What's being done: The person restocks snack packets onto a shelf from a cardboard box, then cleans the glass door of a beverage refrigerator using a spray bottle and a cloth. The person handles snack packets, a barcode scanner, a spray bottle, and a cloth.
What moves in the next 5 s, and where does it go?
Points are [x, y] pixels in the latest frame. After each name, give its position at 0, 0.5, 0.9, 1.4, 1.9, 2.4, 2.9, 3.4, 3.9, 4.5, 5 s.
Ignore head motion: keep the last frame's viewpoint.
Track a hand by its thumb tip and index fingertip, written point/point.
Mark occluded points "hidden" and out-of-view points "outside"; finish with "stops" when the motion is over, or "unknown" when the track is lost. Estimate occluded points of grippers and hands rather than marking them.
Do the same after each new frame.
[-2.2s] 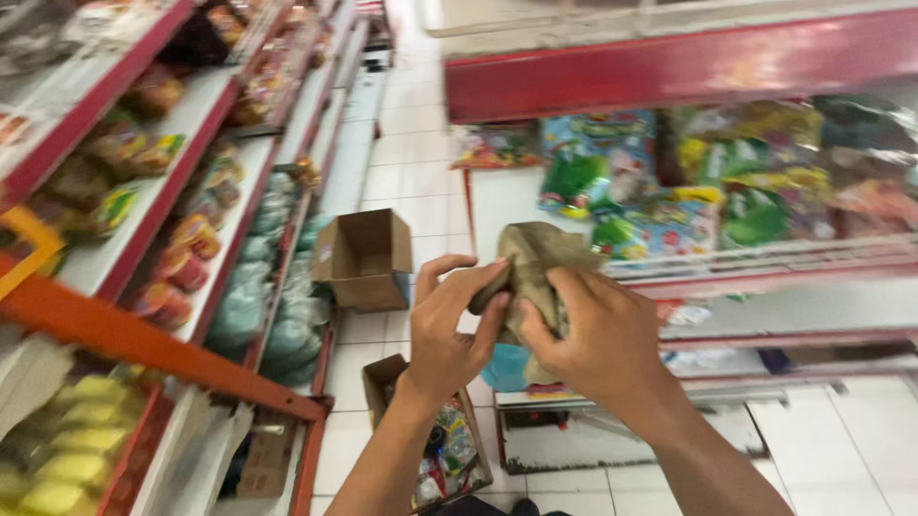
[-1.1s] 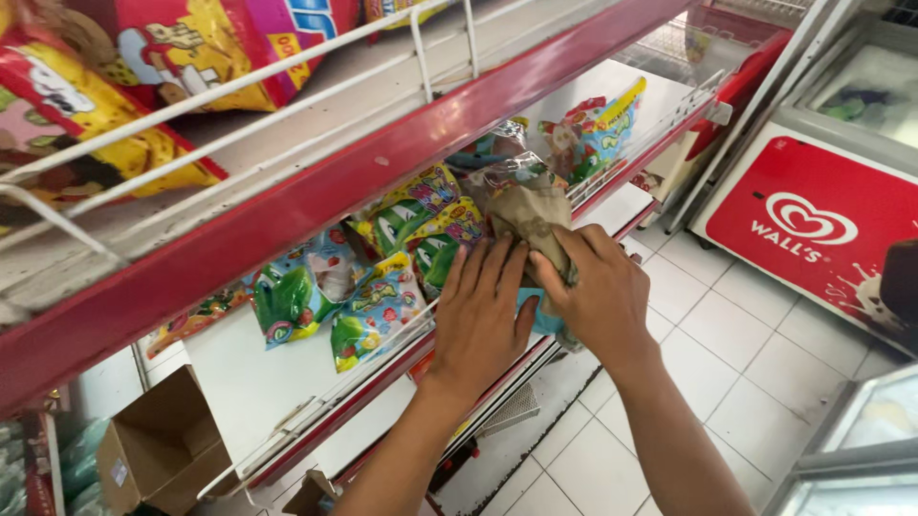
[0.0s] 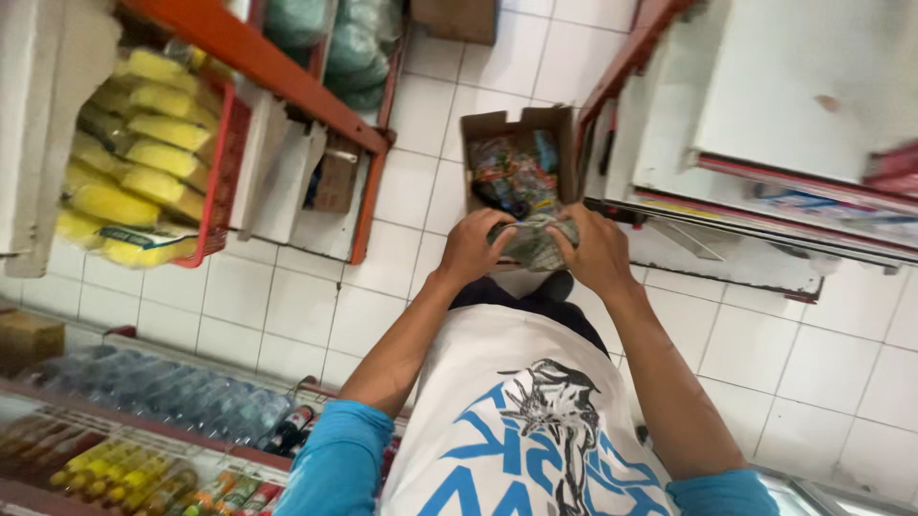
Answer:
green checkered cloth: [535, 242] [522, 266] [524, 219] [513, 201] [512, 206] [508, 218] [528, 222] [520, 231] [522, 199] [538, 214] [519, 167]
red and white mini jelly packet: [493, 158] [493, 158] [493, 158] [493, 158] [493, 158] [493, 158] [513, 156] [517, 145] [523, 146] [529, 137] [490, 189]
left hand: [512, 232]/[511, 221] [511, 244]/[512, 231] [517, 193]/[515, 180] [508, 200]/[511, 196] [502, 203]/[503, 199] [511, 209]/[508, 201] [510, 158]/[515, 144] [511, 178]/[514, 168] [513, 149]/[517, 135] [521, 151]/[520, 146] [478, 171]/[479, 177]
right hand: [549, 232]/[565, 216] [531, 270]/[543, 255] [529, 216]/[546, 204] [527, 199]/[538, 189] [529, 202]/[537, 196] [522, 212]/[532, 204] [539, 221]/[554, 214] [528, 230]/[547, 220] [529, 197]/[546, 189] [549, 216]/[566, 206] [496, 204]/[508, 196]

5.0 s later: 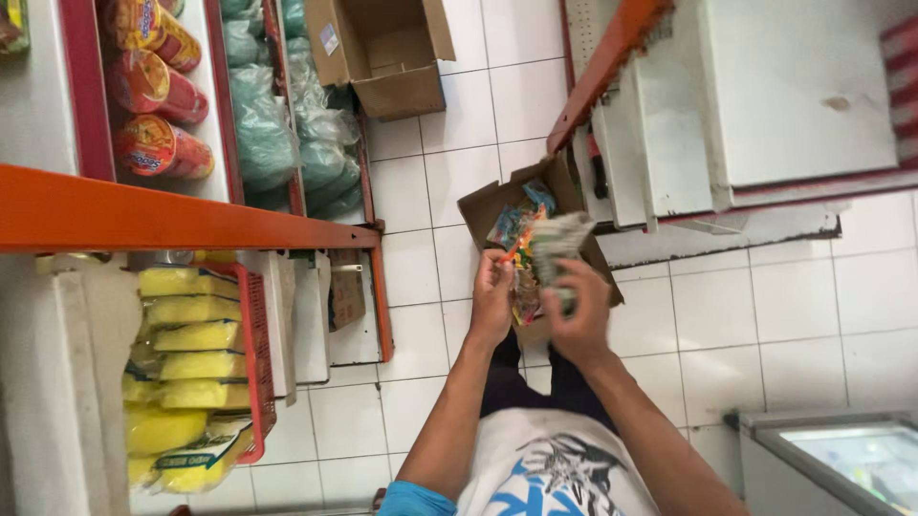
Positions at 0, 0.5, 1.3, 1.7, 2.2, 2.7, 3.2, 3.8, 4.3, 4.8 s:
green checkered cloth: [558, 251] [626, 294] [655, 294] [641, 286] [753, 420] outside outside outside outside outside
red and white mini jelly packet: [525, 269] [541, 274] [550, 253] [547, 244] [664, 265] [838, 219] outside outside outside outside
left hand: [509, 258]/[511, 262] [492, 262]/[497, 254] [533, 281]/[558, 264] [534, 280]/[565, 255] [706, 379]/[776, 326] outside outside outside outside outside
right hand: [548, 291]/[558, 282] [635, 286]/[639, 257] [651, 309]/[652, 269] [669, 317]/[648, 285] [759, 348]/[780, 299] outside outside outside outside outside

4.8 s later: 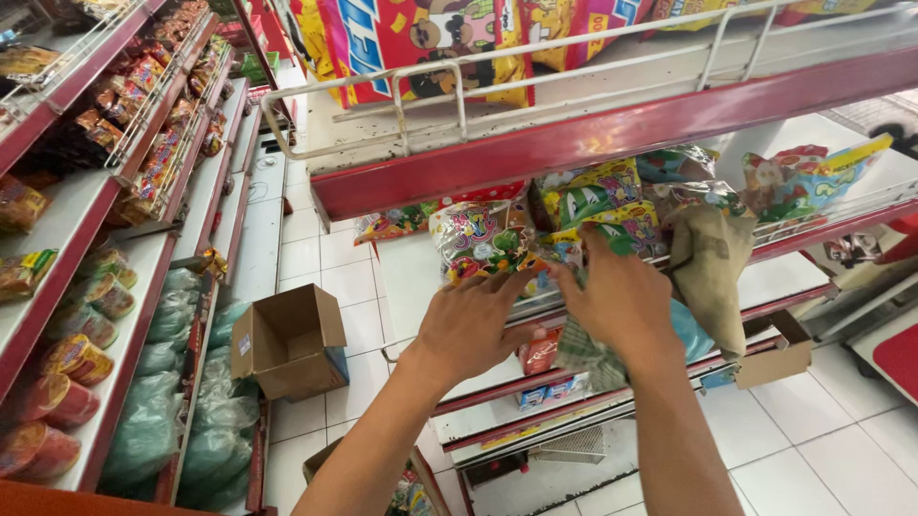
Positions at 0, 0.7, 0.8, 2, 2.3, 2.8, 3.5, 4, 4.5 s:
green checkered cloth: [588, 354] [576, 321] [574, 321] [532, 338] [433, 432] outside outside outside outside
blue pudding packet: [559, 254] [567, 253] [571, 254] [496, 261] [523, 255] stops
left hand: [541, 336]/[532, 265] [553, 345]/[499, 243] [556, 346]/[498, 244] [505, 328]/[490, 287] [445, 472]/[424, 424] outside [392, 509]/[390, 507] outside/[429, 515] outside/[388, 513]
right hand: [558, 267]/[586, 239] [581, 283]/[582, 285] [586, 285]/[589, 293] [516, 296]/[529, 272] [454, 414]/[460, 397] outside outside outside outside

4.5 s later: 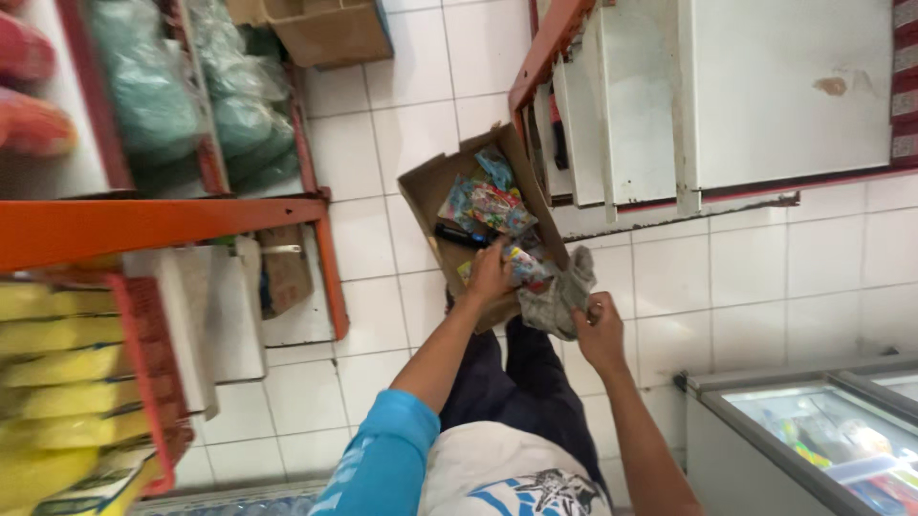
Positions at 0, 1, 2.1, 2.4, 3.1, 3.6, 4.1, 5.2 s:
green checkered cloth: [559, 298] [575, 351] outside outside outside outside outside [524, 319]
blue pudding packet: [526, 265] [498, 350] outside hidden hidden hidden hidden hidden
left hand: [511, 265]/[508, 245] [461, 288]/[484, 288] unknown
right hand: [577, 309]/[588, 307] [614, 338]/[597, 304] outside outside unknown

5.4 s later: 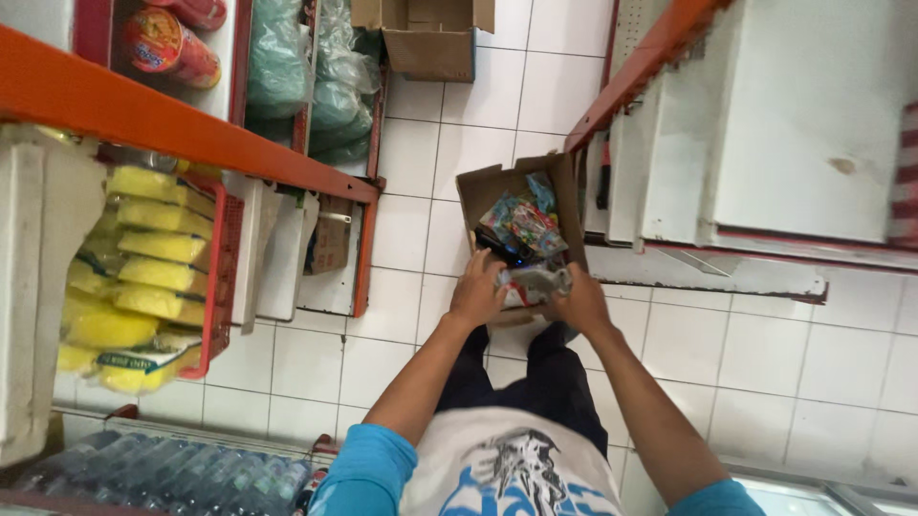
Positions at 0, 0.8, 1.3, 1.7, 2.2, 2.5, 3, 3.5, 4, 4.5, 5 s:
green checkered cloth: [534, 282] [524, 227] [521, 226] [502, 286] [508, 265] [519, 264] [514, 316] [597, 285] [584, 276] stops
blue pudding packet: [541, 191] [539, 188] [524, 187] [480, 226] [479, 256] [453, 256] [475, 261] [507, 270] [495, 244] [487, 241] [478, 242]
black barcode scanner: [498, 248] [498, 248] [498, 248] hidden hidden hidden hidden hidden [521, 260] [525, 252] [520, 271]
left hand: [507, 288]/[503, 264] [510, 253]/[505, 225] [510, 236]/[497, 218] [471, 229]/[475, 220] [477, 266]/[496, 249] [429, 242]/[459, 235] [447, 247]/[466, 244] [484, 263]/[498, 269] [480, 254]/[491, 254] [471, 253]/[485, 258] [441, 245]/[467, 243]
right hand: [552, 291]/[562, 272] [527, 223]/[528, 197] [540, 243]/[535, 213] [519, 284]/[512, 259] [480, 312]/[479, 269] [534, 309]/[529, 284] [517, 325]/[522, 306] [548, 308]/[595, 282] [512, 271]/[533, 257] [511, 247]/[534, 245] [514, 276]/[534, 249]

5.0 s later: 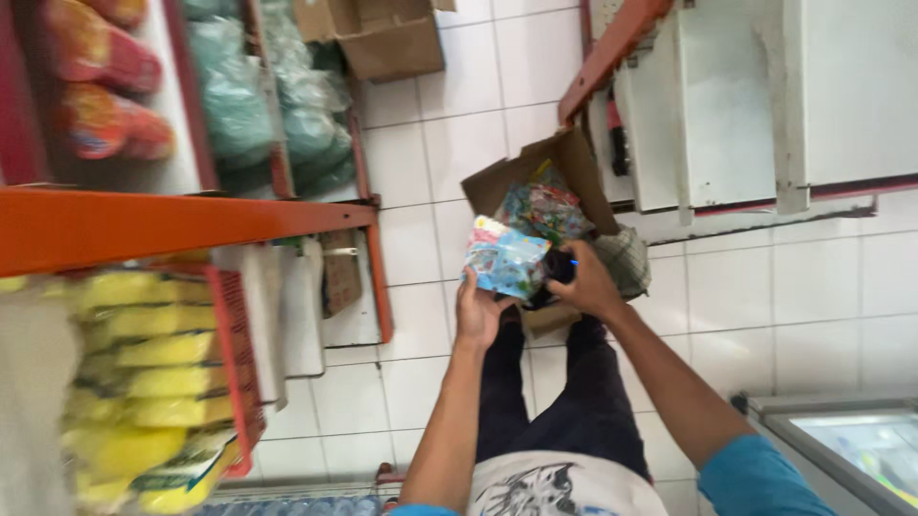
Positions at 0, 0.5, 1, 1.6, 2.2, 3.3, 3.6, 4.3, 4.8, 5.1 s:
blue pudding packet: [505, 258] [535, 272] [662, 284] [815, 379] [909, 393] [803, 310] [790, 307] [748, 293] outside outside
black barcode scanner: [554, 272] [628, 340] [787, 386] outside outside outside outside outside outside outside
left hand: [462, 269]/[490, 257] [531, 294]/[522, 264] [656, 308]/[648, 277] [789, 359]/[799, 337] [884, 343]/[867, 350] [735, 297]/[767, 282] [726, 294]/[758, 277] [699, 289]/[715, 269] outside outside
right hand: [548, 280]/[564, 244] [629, 309]/[623, 284] [760, 349]/[757, 324] [859, 402]/[895, 380] outside [855, 473]/[860, 429] [859, 478]/[863, 431] [837, 457]/[847, 411] outside outside

